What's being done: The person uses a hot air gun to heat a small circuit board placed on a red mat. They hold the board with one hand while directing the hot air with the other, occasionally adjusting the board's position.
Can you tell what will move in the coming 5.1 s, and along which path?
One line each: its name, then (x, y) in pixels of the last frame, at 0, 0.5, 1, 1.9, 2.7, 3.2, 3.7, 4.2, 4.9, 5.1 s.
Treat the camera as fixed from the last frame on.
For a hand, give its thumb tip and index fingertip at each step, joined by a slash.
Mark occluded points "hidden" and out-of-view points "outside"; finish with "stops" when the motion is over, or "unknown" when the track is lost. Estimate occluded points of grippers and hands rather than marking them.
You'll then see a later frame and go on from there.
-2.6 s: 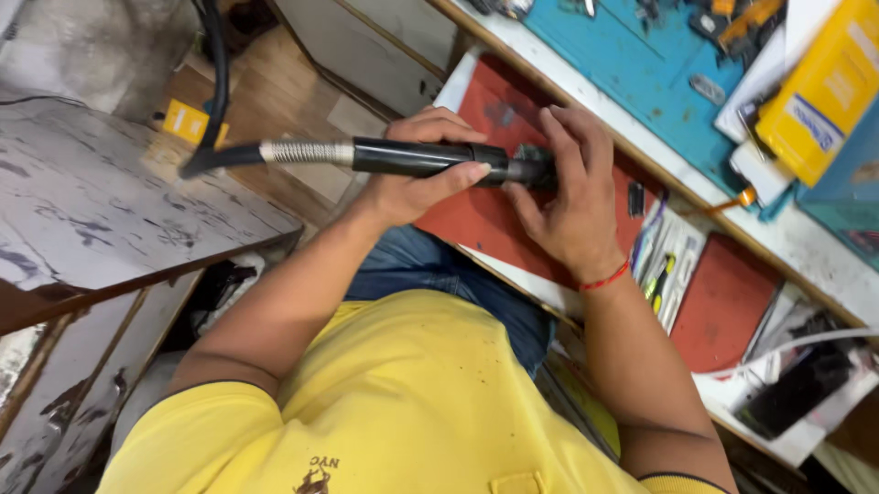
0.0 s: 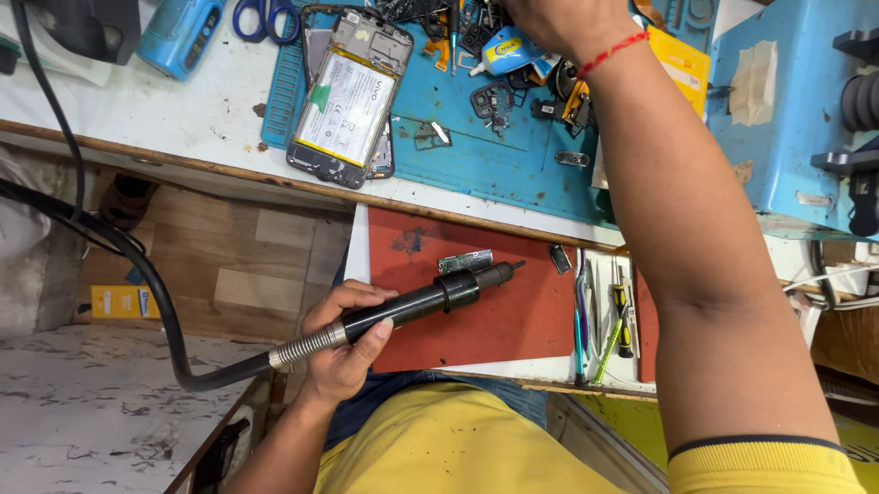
black hot air gun with hose: (405, 307) (406, 308) (403, 302) (388, 298) (338, 319) (341, 318) (335, 314) (341, 289) (318, 306) (339, 310)
small green circuit board: (466, 262) (466, 262) (466, 262) (466, 262) (458, 256) (458, 253) (455, 255) (434, 257) (437, 254) (448, 252)
left hand: (387, 322)/(380, 302) (391, 321)/(382, 301) (386, 311)/(379, 292) (362, 303)/(352, 290) (402, 295)/(400, 274) (404, 290)/(400, 275) (407, 283)/(397, 266) (369, 268)/(361, 251) (382, 274)/(375, 251) (407, 284)/(398, 267)

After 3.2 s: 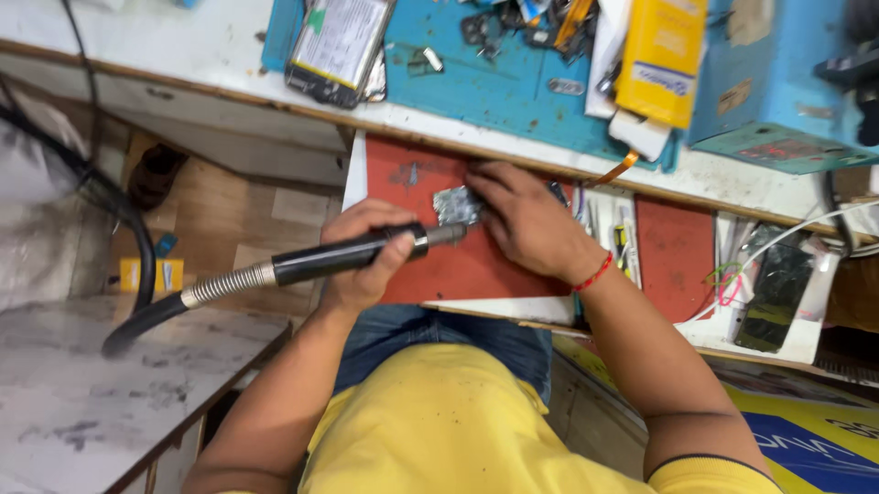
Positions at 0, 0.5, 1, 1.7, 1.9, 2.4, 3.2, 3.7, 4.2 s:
black hot air gun with hose: (341, 255) (335, 250) (342, 231) (320, 247) (339, 249) (337, 250) (361, 261) (365, 257) (400, 242)
small green circuit board: (459, 204) (456, 207) (435, 209) (439, 209) (450, 206) (456, 208) (468, 203) (474, 204) (480, 200)
left hand: (402, 229)/(399, 216) (405, 223)/(396, 208) (369, 211)/(362, 197) (383, 219)/(377, 198) (406, 226)/(398, 211) (412, 229)/(397, 207) (426, 246)/(414, 217) (434, 246)/(417, 217) (338, 254)/(350, 235)
right hand: (487, 219)/(471, 177) (485, 219)/(470, 180) (459, 217)/(443, 181) (464, 222)/(453, 186) (483, 218)/(467, 183) (481, 220)/(467, 182) (493, 216)/(485, 183) (496, 223)/(487, 178) (475, 245)/(486, 188)

